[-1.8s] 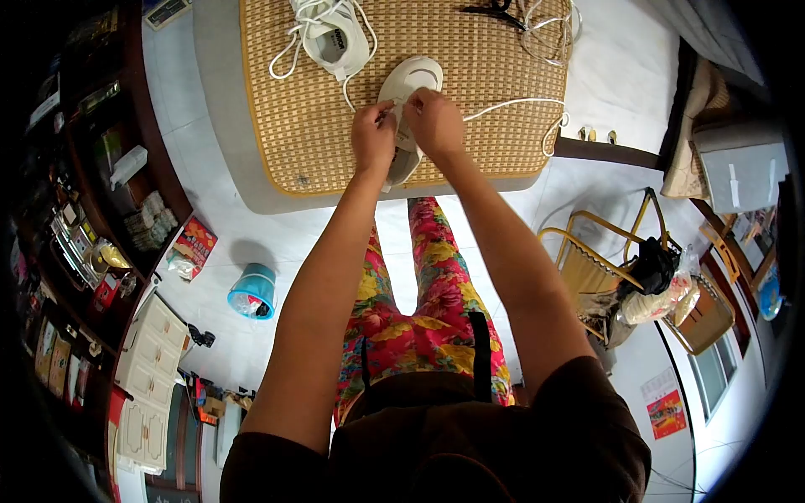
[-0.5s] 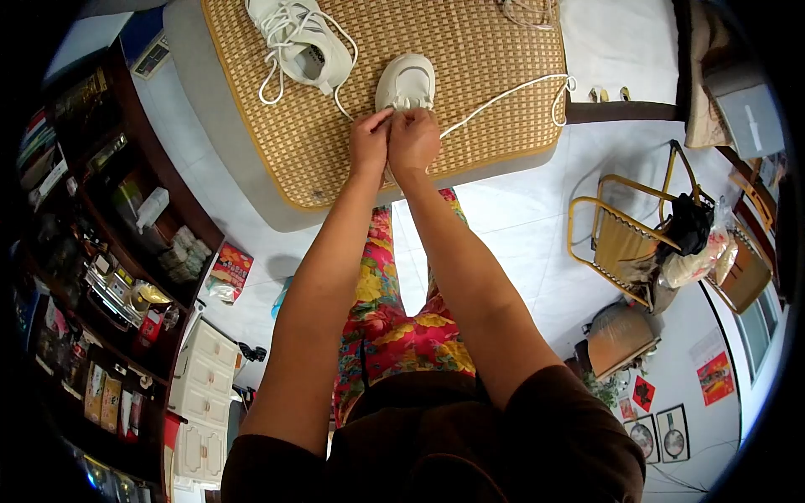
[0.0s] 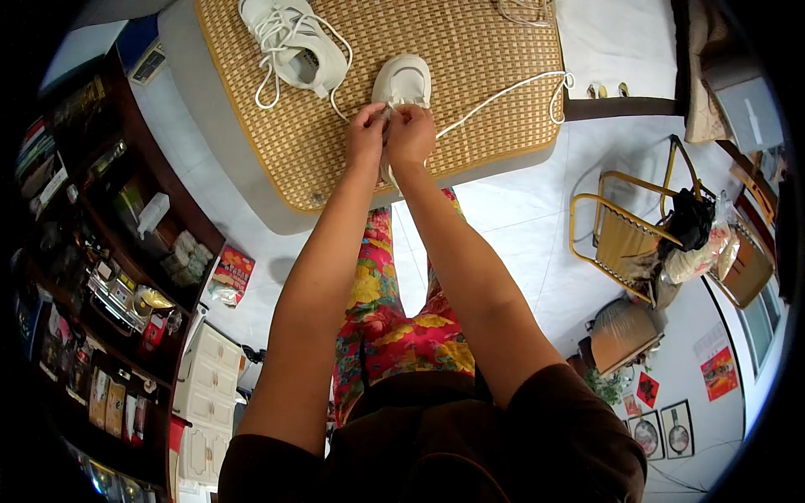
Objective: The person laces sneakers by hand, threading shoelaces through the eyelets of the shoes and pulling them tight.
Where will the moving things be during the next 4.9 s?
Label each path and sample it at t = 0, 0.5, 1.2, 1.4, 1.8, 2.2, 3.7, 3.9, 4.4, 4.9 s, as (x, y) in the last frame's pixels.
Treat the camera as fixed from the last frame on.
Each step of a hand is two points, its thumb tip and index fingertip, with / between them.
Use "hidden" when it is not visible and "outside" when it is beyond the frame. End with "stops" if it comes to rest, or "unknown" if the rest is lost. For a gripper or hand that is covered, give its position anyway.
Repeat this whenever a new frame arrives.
white sneaker, partly laced: (400, 113) (401, 114) (407, 113) (406, 114) (410, 117) (414, 118) (417, 130) stops
long white shoelace: (485, 102) (485, 101) (488, 103) (489, 102) (490, 103) (491, 103) (362, 125) (336, 129) (364, 135) (332, 116)
left hand: (384, 114)/(387, 104) (387, 108)/(389, 103) (392, 108)/(393, 102) (391, 109)/(390, 102) (394, 113)/(394, 108) (392, 128)/(395, 122) (211, 178)/(210, 175) (119, 258)/(117, 256) (69, 278)/(73, 280) (71, 238)/(73, 234)
right hand: (396, 114)/(400, 113) (396, 111)/(401, 113) (398, 110)/(400, 111) (396, 109)/(399, 108) (403, 113)/(405, 113) (400, 123)/(408, 111) (416, 147)/(448, 125) (425, 149)/(454, 127) (540, 161)/(539, 160) (674, 208)/(660, 206)

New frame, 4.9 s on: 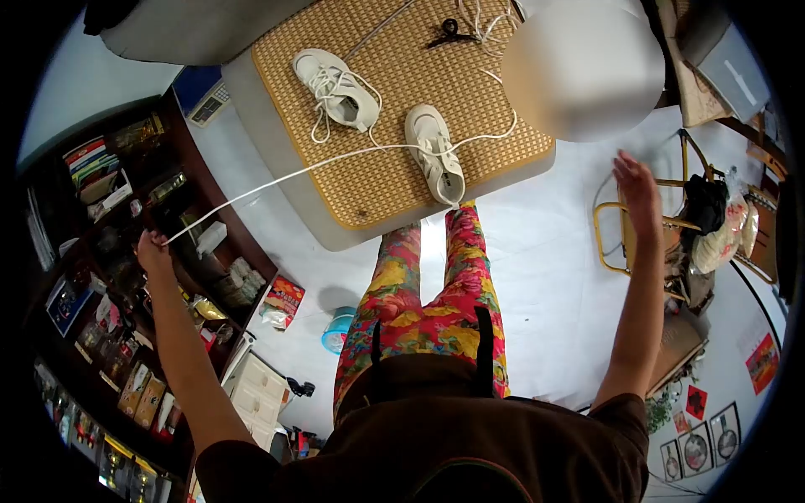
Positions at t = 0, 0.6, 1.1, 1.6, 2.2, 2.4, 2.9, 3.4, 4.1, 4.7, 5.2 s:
long white shoelace: (371, 150) (402, 143) (399, 142) (400, 144) (419, 143) (437, 143) (455, 147) (461, 148) (452, 137) (460, 133) (463, 132)
left hand: (144, 230)/(147, 228) (367, 191)/(377, 172) (435, 175)/(453, 157) (433, 178)/(448, 158) (434, 182)/(447, 160) (433, 178)/(448, 160) (432, 180)/(448, 159) (433, 177)/(447, 159) (181, 124)/(181, 115) (429, 139)/(430, 130) (434, 140)/(435, 131)
right hand: (643, 166)/(630, 168) (468, 131)/(474, 125) (445, 128)/(451, 125) (438, 134)/(455, 122) (501, 99)/(500, 88) (557, 94)/(558, 84) (642, 125)/(646, 117) (662, 127)/(664, 123) (662, 114)/(658, 110) (455, 139)/(455, 142) (451, 138)/(452, 140)

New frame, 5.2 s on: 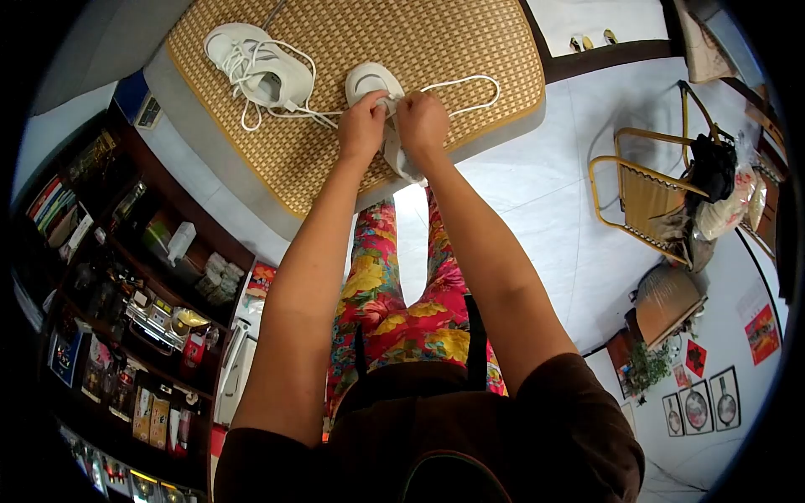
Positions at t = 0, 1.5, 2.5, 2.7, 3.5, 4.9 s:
white sneaker, partly laced: (386, 119) (387, 113) (378, 116) (378, 116) (373, 124) (346, 142)
long white shoelace: (421, 92) (391, 96) (359, 98) (368, 100) (387, 59) (382, 85)
left hand: (383, 107)/(384, 95) (371, 126)/(374, 101) (332, 106)/(331, 94) (249, 141)/(246, 140) (374, 148)/(359, 135) (350, 144)/(334, 137)
right hand: (405, 102)/(407, 104) (391, 22)/(396, 28) unknown

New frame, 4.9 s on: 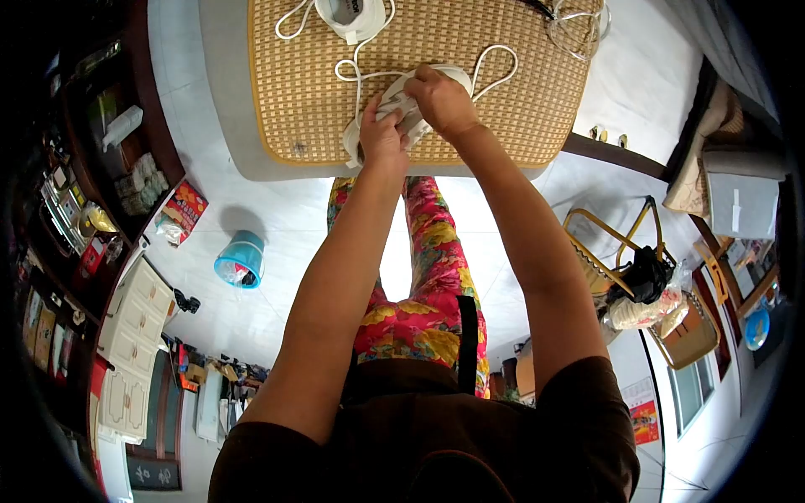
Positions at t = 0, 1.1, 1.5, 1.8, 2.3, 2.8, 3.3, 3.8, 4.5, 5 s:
white sneaker, partly laced: (405, 108) (403, 108) (402, 107) (403, 107) (400, 107) (400, 106) (424, 101) (457, 115) stops
long white shoelace: (472, 80) (472, 82) (472, 81) (472, 80) (469, 79) (469, 81) (431, 91) (399, 168) (362, 104) (411, 86)
left hand: (401, 111)/(381, 94) (386, 112)/(381, 96) (388, 114)/(383, 95) (389, 115)/(380, 96) (388, 115)/(380, 94) (389, 116)/(381, 97) (393, 113)/(394, 98) (335, 186)/(350, 170) (312, 85)/(309, 59) (415, 80)/(404, 53)
right hand: (419, 96)/(415, 92) (410, 108)/(404, 99) (407, 106)/(402, 93) (417, 98)/(408, 80) (418, 99)/(412, 88) (407, 109)/(397, 99) (331, 135)/(325, 121) outside (324, 146)/(332, 124) (375, 114)/(384, 100)

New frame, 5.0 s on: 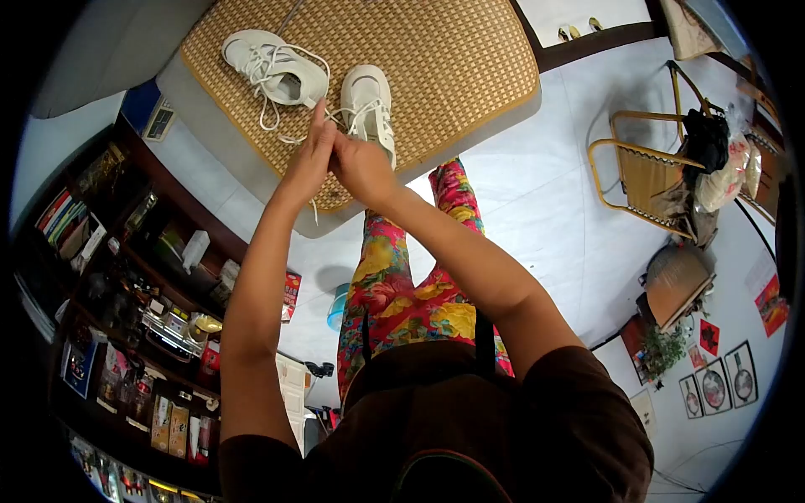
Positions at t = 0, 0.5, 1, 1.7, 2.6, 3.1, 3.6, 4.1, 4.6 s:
long white shoelace: (337, 123) (347, 132) (354, 138) (356, 134) (349, 133) (336, 115) (403, 108) (759, 192) (518, 75)
left hand: (327, 123)/(322, 105) (343, 99)/(336, 101) (380, 99)/(380, 98) (374, 98)/(381, 96) (358, 70)/(355, 60) (370, 141)/(344, 114) (353, 150)/(329, 111) (361, 148)/(340, 116) (389, 141)/(388, 140)
right hand: (329, 156)/(330, 143) (386, 126)/(401, 106) (399, 139)/(395, 116) (394, 140)/(393, 123) (394, 139)/(396, 121) (378, 121)/(378, 103) (508, 89)/(506, 90) (767, 201)/(765, 201) (520, 78)/(514, 70)

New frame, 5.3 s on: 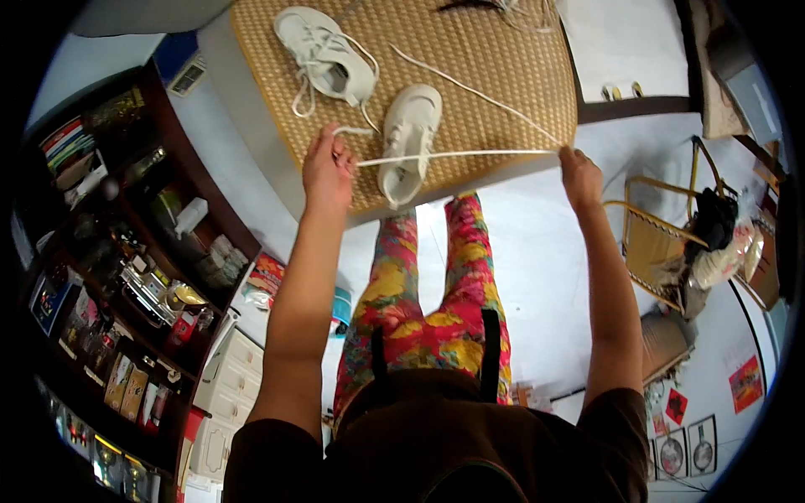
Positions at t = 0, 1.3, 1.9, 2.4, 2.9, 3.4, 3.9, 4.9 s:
long white shoelace: (522, 152) (557, 142) (557, 147) (555, 146) (550, 144) (547, 144) stops
left hand: (325, 129)/(336, 127) (401, 146)/(392, 125) (402, 133)/(395, 129) stops
right hand: (568, 158)/(567, 157) (440, 151)/(441, 154) (424, 126)/(427, 129) (436, 118)/(441, 115) (406, 126)/(410, 123) (406, 123)/(407, 119) (404, 118)/(401, 117) (395, 121)/(399, 120)

